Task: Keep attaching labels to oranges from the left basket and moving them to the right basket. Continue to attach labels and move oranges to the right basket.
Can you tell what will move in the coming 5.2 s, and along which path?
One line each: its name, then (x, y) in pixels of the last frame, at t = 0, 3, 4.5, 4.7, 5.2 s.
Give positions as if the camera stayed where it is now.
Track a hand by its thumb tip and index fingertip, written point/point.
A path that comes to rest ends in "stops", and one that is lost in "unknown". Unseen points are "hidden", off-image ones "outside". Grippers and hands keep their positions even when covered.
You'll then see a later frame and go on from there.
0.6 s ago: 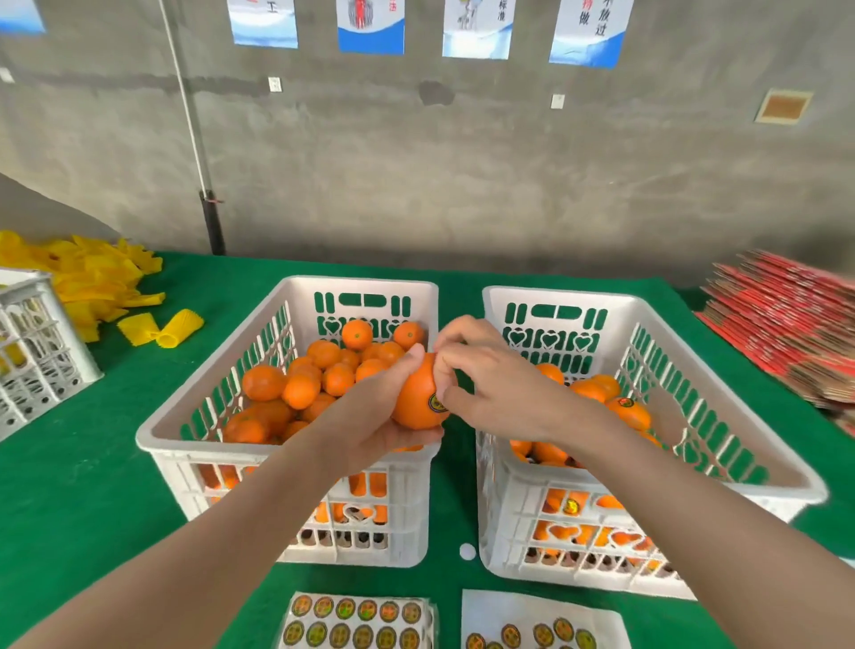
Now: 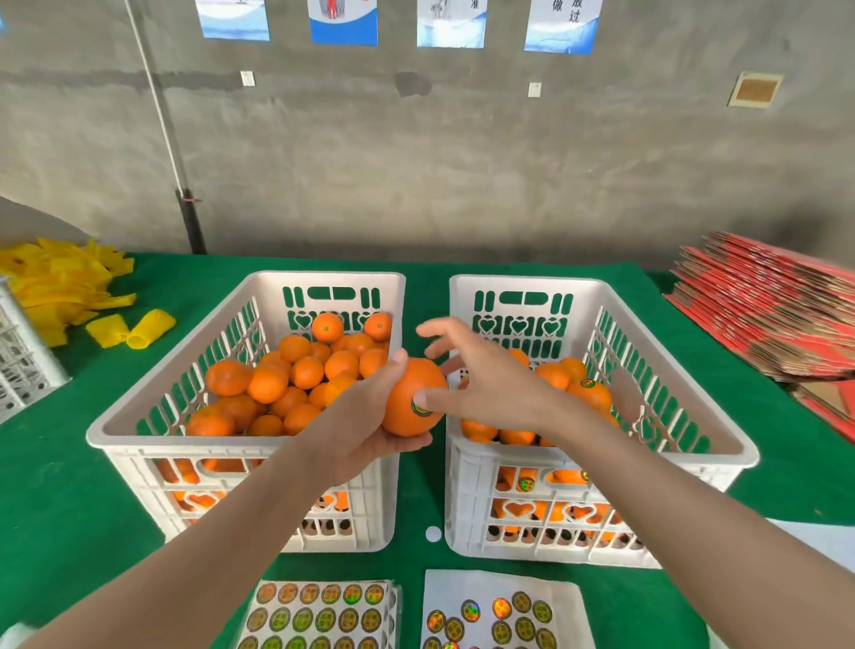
orange: hidden (352, 463) (444, 562) stops
partly used sheet of round stickers: (497, 618) (497, 618) outside outside outside
left hand: (411, 352)/(421, 364) (355, 479)/(362, 418) (447, 542)/(454, 551) (447, 542)/(453, 549) (452, 546)/(458, 548)
right hand: (410, 394)/(411, 329) (436, 468)/(421, 475) (484, 620)/(476, 612) (486, 620)/(472, 605) (485, 613)/(477, 604)

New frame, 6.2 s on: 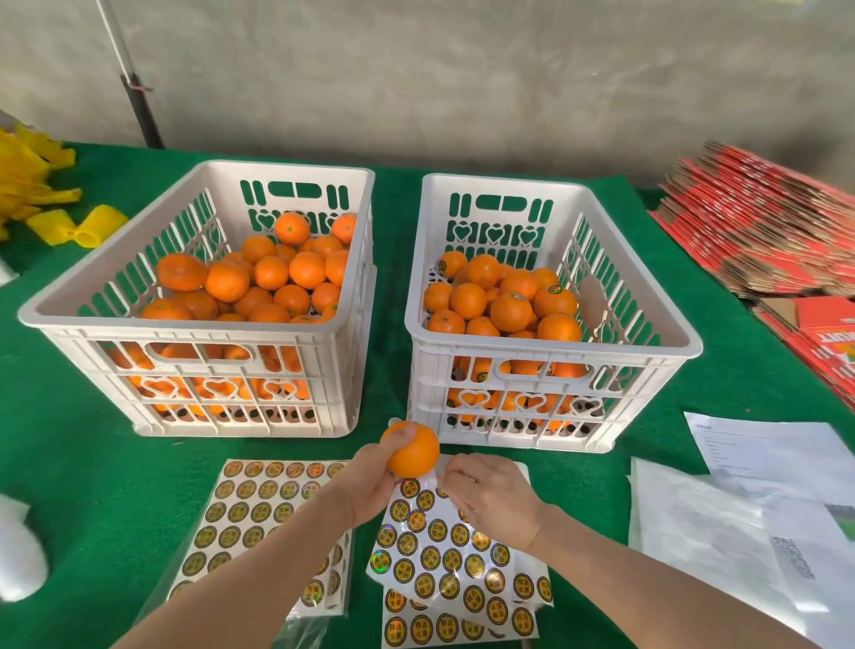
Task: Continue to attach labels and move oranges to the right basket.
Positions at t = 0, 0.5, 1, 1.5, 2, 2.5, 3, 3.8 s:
orange: (412, 450) (393, 438) (383, 387) (382, 379) (385, 366) (511, 315) hidden hidden
partly used sheet of round stickers: (442, 543) (438, 526) stops
round holographic sticker: hidden (457, 421) (408, 384) (398, 373) (403, 374) hidden hidden hidden
left hand: (418, 432)/(412, 438) (411, 441)/(397, 416) (365, 364)/(396, 368) (374, 361)/(397, 358) (380, 352)/(398, 341) (419, 294)/(438, 289) (333, 259)/(352, 243) (229, 253)/(240, 245)
right hand: (453, 488)/(449, 488) (461, 421)/(460, 429) (411, 375)/(405, 370) (402, 361)/(395, 368) (397, 360)/(424, 313) (481, 319)/(494, 270) (400, 223)/(400, 208) (271, 287)/(249, 220)

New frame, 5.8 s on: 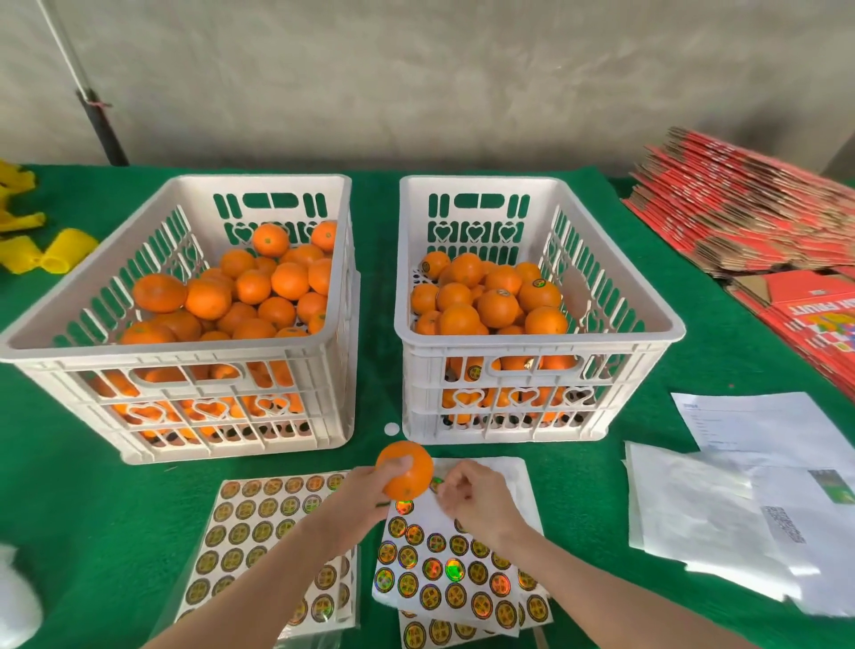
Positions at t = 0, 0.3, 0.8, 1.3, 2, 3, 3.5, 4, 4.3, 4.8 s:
orange: (403, 470) (389, 427) (383, 419) (389, 369) hidden hidden hidden hidden hidden hidden
orange: (158, 292) (158, 292) (158, 292) (158, 292) (158, 292) hidden hidden (267, 305) (343, 314) (405, 440)
round holographic sticker: (437, 486) (438, 417) (396, 422) (406, 391) hidden hidden hidden hidden hidden hidden
left hand: (413, 474)/(415, 476) (408, 446)/(401, 415) (388, 404)/(401, 397) (414, 374)/(403, 343) (427, 297)/(441, 289) unknown
right hand: (443, 486)/(443, 493) (440, 415)/(440, 427) (399, 412)/(403, 422) (379, 407)/(393, 330) (428, 301)/(429, 287) (277, 321)/(273, 286) (279, 284)/(267, 265) (307, 267)/(292, 245) (339, 347)/(353, 273) (478, 475)/(476, 453)

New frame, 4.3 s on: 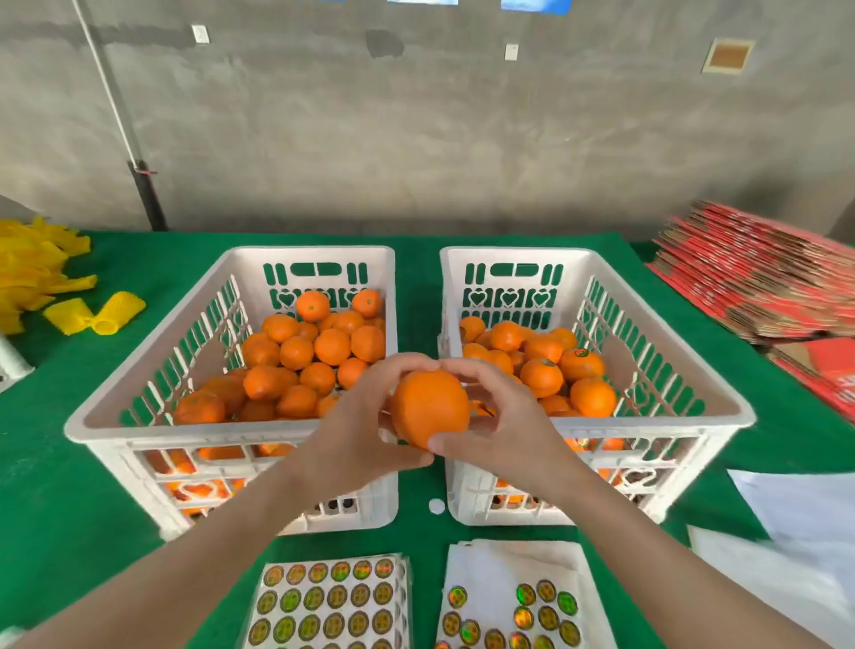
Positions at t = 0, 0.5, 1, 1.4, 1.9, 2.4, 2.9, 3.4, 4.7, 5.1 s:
orange: (430, 408) (472, 532) (485, 574) (482, 560) (480, 561) (476, 564) (492, 539) (499, 547) (571, 324) hidden
partly used sheet of round stickers: (512, 609) (512, 609) (500, 640) (494, 639) (483, 641) (500, 616) stops
round holographic sticker: hidden hidden hidden (545, 576) (541, 587) (554, 544) (517, 549) (508, 551) hidden hidden
left hand: (438, 456)/(440, 363) (496, 547)/(463, 510) (499, 602)/(490, 568) (496, 583)/(488, 555) (488, 579)/(487, 554) (494, 595)/(475, 548) (494, 511)/(495, 506) (496, 512)/(507, 507) (543, 385)/(523, 382) (437, 319)/(440, 311)
right hand: (420, 438)/(434, 363) (541, 567)/(533, 539) (528, 572)/(538, 567) (549, 582)/(522, 554) (538, 589)/(520, 573) (547, 544)/(549, 543) (514, 534)/(513, 544) (508, 545)/(512, 543) (559, 335)/(585, 299) (424, 306)/(419, 283)

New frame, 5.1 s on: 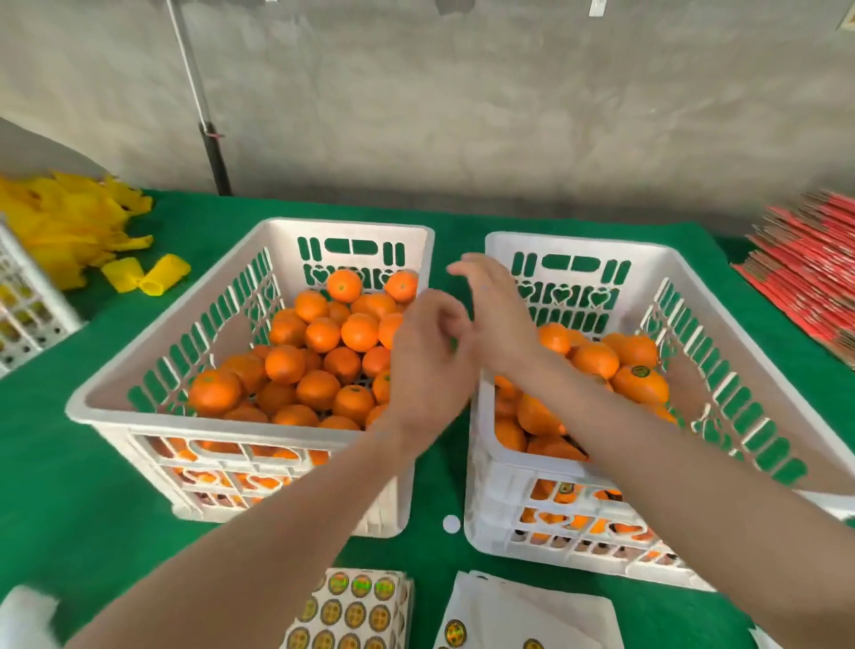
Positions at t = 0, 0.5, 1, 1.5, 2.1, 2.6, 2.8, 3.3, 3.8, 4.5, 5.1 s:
orange: (285, 363) (294, 339) (308, 307) (392, 485) (447, 603) (442, 622) (450, 611) (449, 606) (446, 602) (473, 582) (476, 570)
partly used sheet of round stickers: (518, 622) (518, 622) (518, 622) (518, 622) (518, 622) outside outside outside outside outside outside
round holographic sticker: hidden hidden hidden (533, 648) (533, 648) (533, 648) (533, 648) (527, 646) outside (515, 612) (497, 597)
right hand: (454, 305)/(451, 277) (346, 388)/(334, 340) (358, 366)/(349, 337) (452, 495)/(413, 436) (544, 626)/outside (533, 622)/(536, 587) (540, 643)/(517, 625) (532, 640)/(511, 627) (536, 643)/(526, 643) (512, 589)/(503, 599) (489, 578)/(479, 535)

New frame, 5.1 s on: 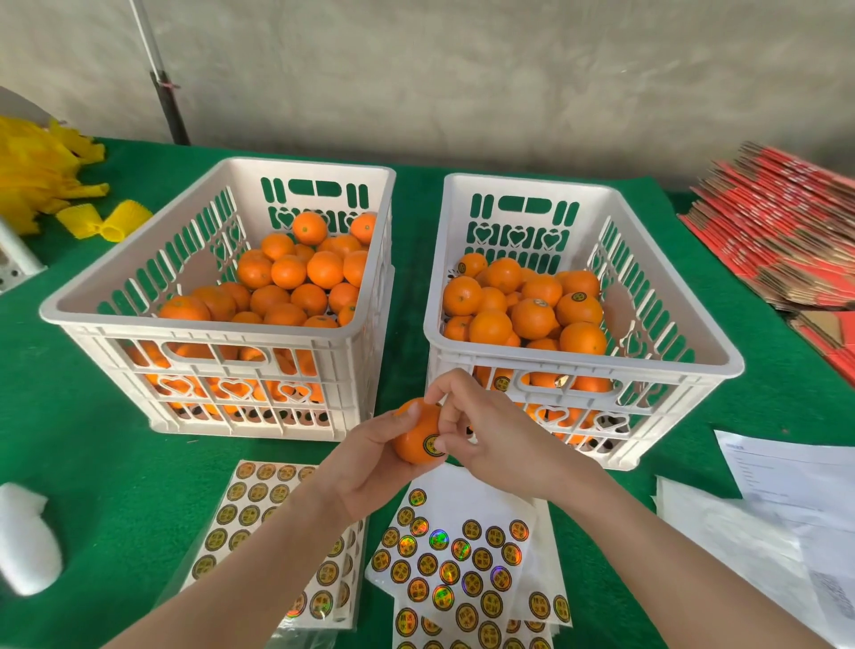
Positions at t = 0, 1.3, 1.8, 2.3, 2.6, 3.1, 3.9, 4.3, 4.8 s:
orange: (183, 312) (183, 312) (204, 276) (232, 229) (345, 399) (415, 458) (415, 452) (411, 455) (404, 414)
round holographic sticker: hidden hidden hidden (416, 496) (416, 496) (416, 496) (432, 498) (454, 476) (436, 432)
left hand: (425, 406)/(446, 407) (321, 298)/(333, 287) unknown
right hand: (429, 434)/(421, 400) (473, 289)/(478, 243) (303, 300)/(298, 269) (333, 258)/(320, 246) (459, 433)/(441, 429) (470, 497)/(473, 503) (438, 496)/(430, 490) (458, 478)/(455, 479) (432, 425)/(414, 392)

